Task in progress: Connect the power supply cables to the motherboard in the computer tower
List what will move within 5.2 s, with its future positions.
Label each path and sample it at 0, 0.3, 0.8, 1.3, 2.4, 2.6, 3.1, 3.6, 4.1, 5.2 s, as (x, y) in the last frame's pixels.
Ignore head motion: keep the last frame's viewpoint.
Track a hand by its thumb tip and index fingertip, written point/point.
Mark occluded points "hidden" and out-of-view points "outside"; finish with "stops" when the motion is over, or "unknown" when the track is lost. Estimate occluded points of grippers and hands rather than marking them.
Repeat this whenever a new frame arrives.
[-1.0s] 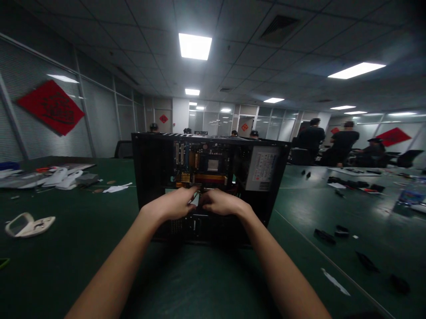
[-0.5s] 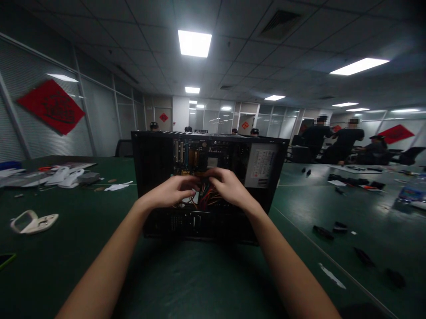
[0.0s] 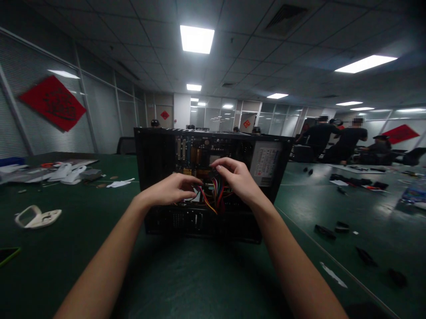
left hand: (197, 194)/(205, 182) (204, 187)/(207, 176) (208, 190)/(212, 169) (207, 202)/(213, 179) (204, 197)/(209, 176) (206, 198)/(208, 177) (209, 194)/(210, 175) (211, 191)/(209, 174) stops
right hand: (216, 166)/(211, 167) (211, 170)/(206, 171) (209, 172)/(208, 166) (203, 181)/(200, 171) (203, 192)/(192, 174) (204, 192)/(191, 174) (207, 188)/(195, 167) stops

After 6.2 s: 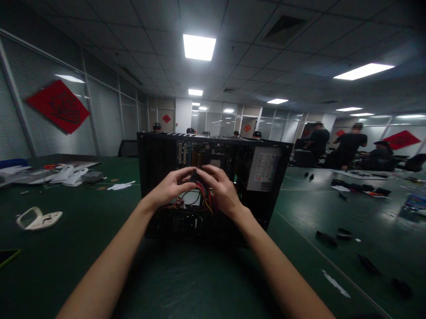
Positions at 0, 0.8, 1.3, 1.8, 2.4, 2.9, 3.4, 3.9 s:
multicolored power cable bundle with connector: (204, 192) (212, 198) (213, 198) (212, 198) (211, 199) (209, 199) stops
left hand: (199, 186)/(202, 171) (207, 185)/(205, 172) (203, 186)/(205, 180) (199, 189)/(199, 187) (206, 190)/(208, 191) stops
right hand: (204, 186)/(196, 173) (209, 188)/(200, 180) (209, 185)/(203, 178) (217, 188)/(211, 183) (220, 194)/(217, 191) (218, 196)/(215, 192) (217, 192)/(213, 191) (215, 189)/(212, 189)

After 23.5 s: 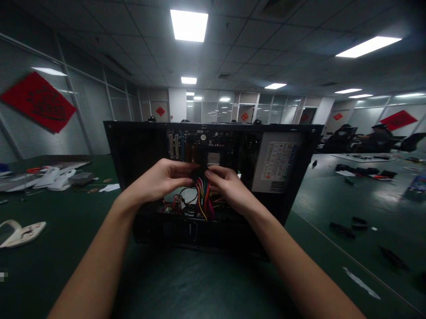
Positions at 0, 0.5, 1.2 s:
left hand: (195, 184)/(203, 169) (197, 182)/(202, 166) (187, 184)/(196, 164)
right hand: (203, 172)/(199, 174) (203, 170)/(198, 172) (216, 205)/(216, 194)

